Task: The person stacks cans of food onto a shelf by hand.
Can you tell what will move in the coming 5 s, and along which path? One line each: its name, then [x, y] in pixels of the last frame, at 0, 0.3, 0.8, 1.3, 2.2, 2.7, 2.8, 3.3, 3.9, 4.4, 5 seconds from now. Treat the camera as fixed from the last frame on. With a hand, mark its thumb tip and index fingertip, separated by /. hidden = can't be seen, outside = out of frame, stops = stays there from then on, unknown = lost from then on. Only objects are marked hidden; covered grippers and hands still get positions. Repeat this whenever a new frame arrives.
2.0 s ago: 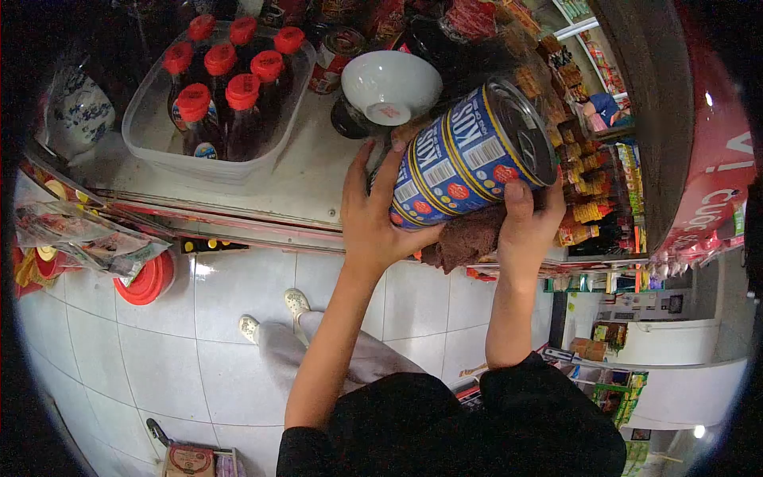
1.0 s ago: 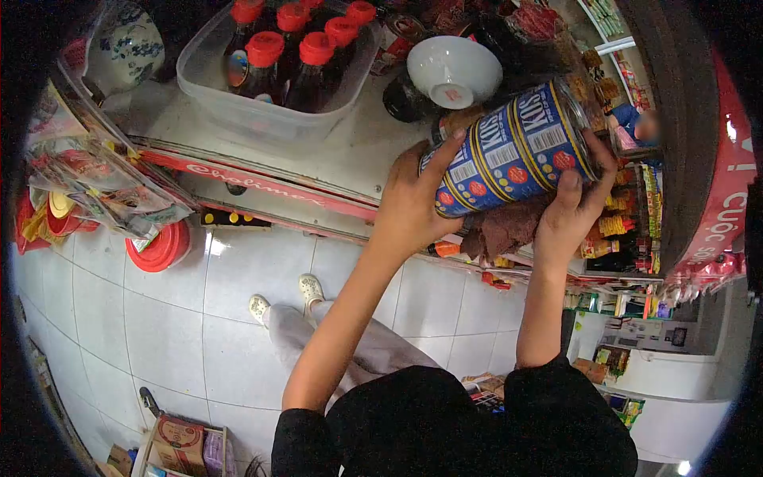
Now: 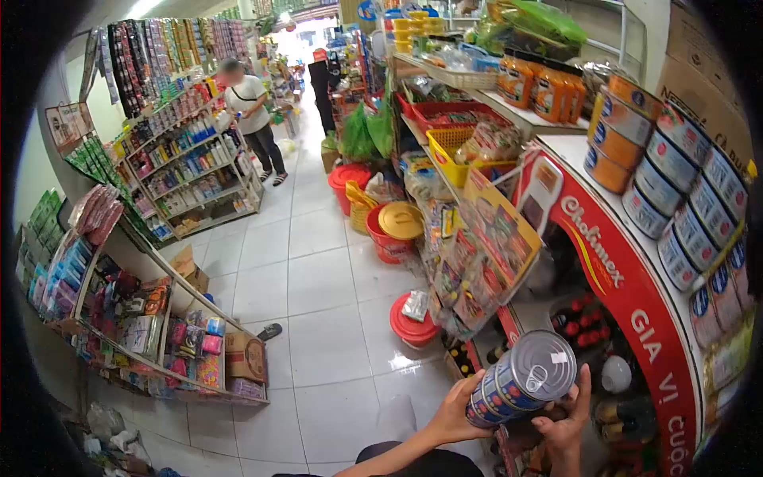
stack of dark blue cans: [521, 379] [491, 271] [471, 104] [561, 71] [585, 92] [583, 90] stops
brown cloth: [546, 417] [506, 332] [554, 347] [548, 357] [526, 331] [487, 328] [481, 340] [450, 409] [465, 428] hidden hidden
left hand: [492, 429]/[478, 368] [476, 347]/[444, 269] [483, 190]/[462, 128] [571, 125]/[545, 66] [580, 144]/[566, 84] [582, 144]/[559, 78] [582, 146]/[559, 78] [702, 205]/[713, 146] [736, 243]/[747, 198] [722, 250]/[731, 208] [718, 251]/[721, 174]
right hand: [527, 426]/[586, 365] [495, 341]/[573, 264] [585, 339]/[586, 333] [580, 350]/[581, 347] [550, 320]/[550, 318] [508, 311]/[507, 308] [501, 321]/[500, 317] [473, 389]/[466, 387] [460, 404]/[459, 413] [450, 418]/[446, 415] [439, 423]/[431, 411]

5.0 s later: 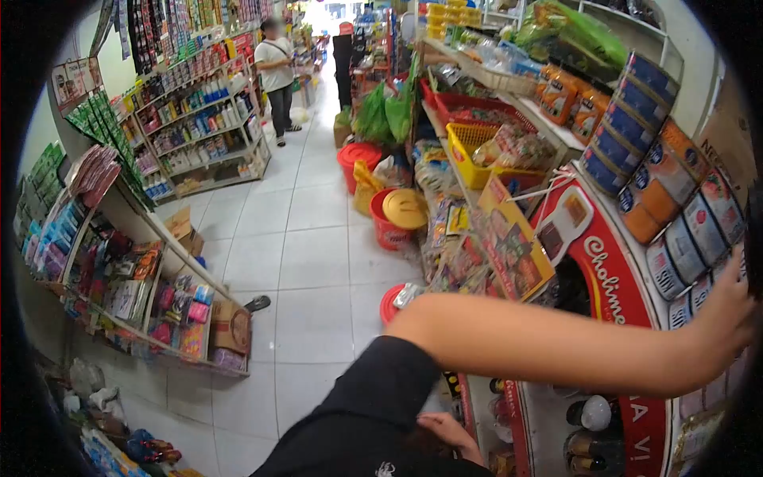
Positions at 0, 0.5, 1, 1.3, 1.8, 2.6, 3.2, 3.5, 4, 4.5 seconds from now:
brown cloth: hidden [400, 420] [400, 415] [401, 414] [501, 423] [463, 403] [470, 396] [460, 392] [452, 330] [458, 417]
light blue can with red picture: [722, 205] [722, 205] [722, 205] [722, 205] [722, 205] [700, 198] [705, 148] [512, 305] [459, 382] [452, 387]
right hand: [414, 435]/[408, 421] [397, 431]/[386, 418] [394, 423]/[389, 414] [406, 409]/[402, 405] [518, 423]/[512, 410] [485, 391]/[471, 385] [490, 379]/[474, 370] [508, 350]/[486, 335] [497, 365]/[466, 354] [482, 373]/[453, 369]

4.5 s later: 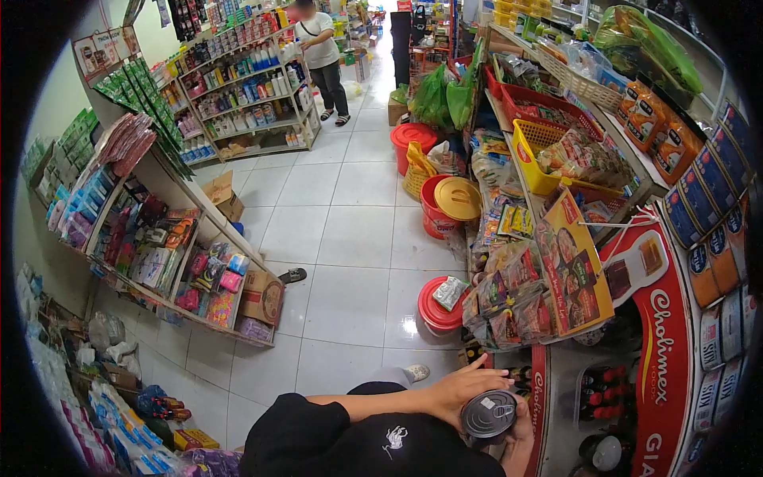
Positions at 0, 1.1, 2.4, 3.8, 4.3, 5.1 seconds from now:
brown cloth: [486, 442] [484, 442] [461, 380] [463, 385] [471, 368] [486, 400]
light blue can with red picture: [489, 414] [480, 409] [449, 402] [448, 388] [458, 370] [466, 369]
left hand: [467, 433]/[506, 384] [462, 429]/[494, 380] [442, 417]/[451, 385] [444, 405]/[455, 363] [457, 392]/[466, 346] [464, 390]/[468, 343]
right hand: [521, 405]/[492, 391] [512, 399]/[488, 389] [462, 393]/[467, 389] [460, 400]/[467, 396] [467, 386]/[474, 382] [506, 381]/[507, 377]

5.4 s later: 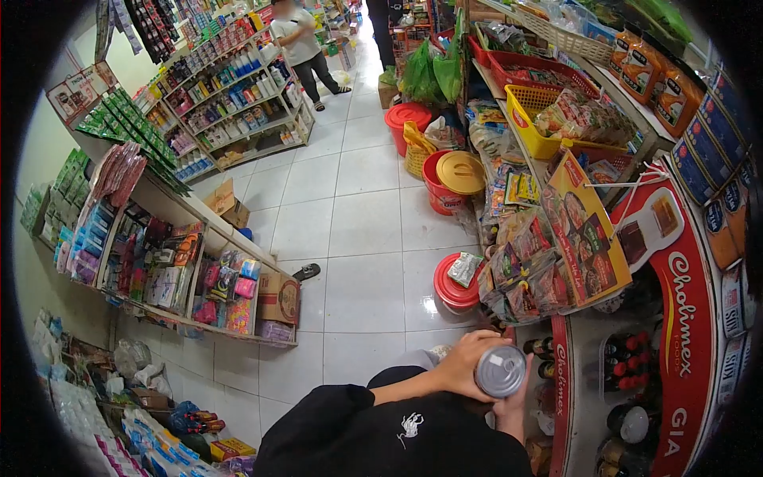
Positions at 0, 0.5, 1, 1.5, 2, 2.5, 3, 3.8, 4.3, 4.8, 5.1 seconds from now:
brown cloth: [482, 407] [490, 415] [510, 393] [506, 331] [507, 336] [497, 372] [484, 408] [491, 416] [482, 408] [493, 410] [505, 416]
light blue can with red picture: [500, 371] [491, 384] [488, 364] [496, 349] [493, 358] [507, 371] [509, 369] [501, 373] [513, 364] [515, 362] [519, 373]
left hand: [493, 393]/[508, 341] [484, 393]/[502, 356] [486, 390]/[491, 339] [504, 373]/[491, 326] [488, 385]/[500, 326] [495, 391]/[517, 336] [496, 397]/[518, 338] [492, 401]/[509, 343] [506, 394]/[520, 334] [512, 392]/[520, 330] [508, 401]/[521, 345]
right hand: [529, 355]/[506, 346] [521, 368]/[495, 370] [521, 354]/[512, 367] [541, 335]/[537, 313] [521, 347]/[506, 340] [512, 335]/[492, 330] [527, 345]/[506, 337] [527, 352]/[505, 343] [535, 355]/[511, 344] [543, 370]/[521, 358] [545, 375]/[518, 359]

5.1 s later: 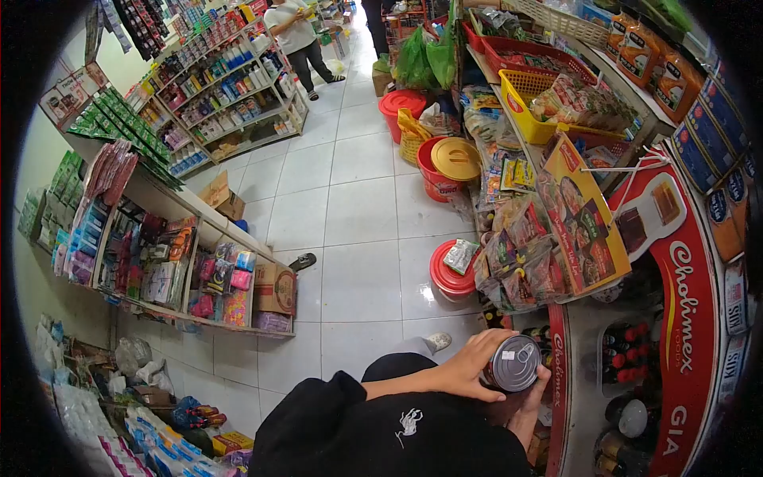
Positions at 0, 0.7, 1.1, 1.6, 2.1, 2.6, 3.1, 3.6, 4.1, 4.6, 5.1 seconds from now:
brown cloth: [501, 408] [511, 349] [469, 351] [445, 342] [431, 347] [466, 332] [493, 339] [479, 391] [494, 433] [497, 464] [485, 454]
light blue can with red picture: [514, 364] [490, 323] [484, 335] [476, 329] [467, 324] [458, 318] [476, 336] [481, 347] [528, 398] [580, 439] [586, 433]
left hand: [502, 393]/[515, 336] [488, 333]/[484, 297] [474, 338]/[491, 321] [430, 323]/[440, 320] [425, 320]/[442, 324] [460, 309]/[474, 297] [462, 330]/[472, 301] [469, 350]/[481, 312] [512, 423]/[547, 367] [568, 459]/[596, 418] [575, 447]/[598, 411]
right hand: [541, 366]/[514, 349] [477, 371]/[479, 354] [454, 376]/[471, 345] [427, 355]/[440, 345] [417, 353]/[434, 328] [450, 350]/[469, 328] [520, 349]/[512, 332] [507, 330]/[478, 320] [550, 391]/[528, 376] [534, 455]/[523, 444] [515, 443]/[501, 440]

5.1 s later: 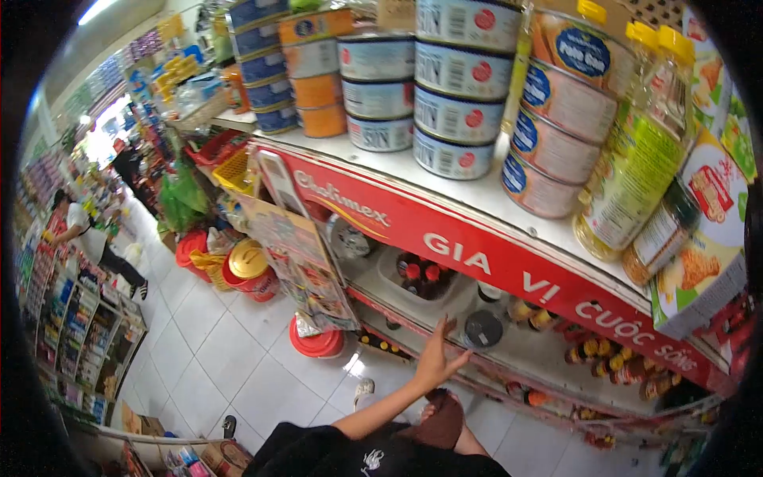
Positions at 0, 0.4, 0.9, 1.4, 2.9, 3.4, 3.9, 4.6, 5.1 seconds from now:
brown cloth: [439, 421] [406, 419] [409, 413] [413, 415] [473, 461] [464, 475] [499, 440] [461, 470] [464, 463]
light blue pull-tab can: [377, 57] [377, 57] [395, 56] [386, 26] [483, 445] [479, 446] [479, 460] [443, 447] [453, 440]
left hand: [471, 349]/[446, 313] [348, 167]/[330, 123] [375, 59]/[389, 38] [369, 35]/[377, 16] [470, 469]/[485, 420] [468, 471]/[482, 426] outside/[493, 432] [448, 470]/[448, 423] [452, 463]/[462, 416]
right hand: [451, 393]/[434, 402] [402, 390]/[388, 402] [396, 389]/[384, 400] [395, 397]/[383, 406] [498, 409]/[477, 407] [508, 432]/[480, 421] [507, 442]/[471, 436] [469, 429]/[442, 434] [480, 423]/[451, 426]

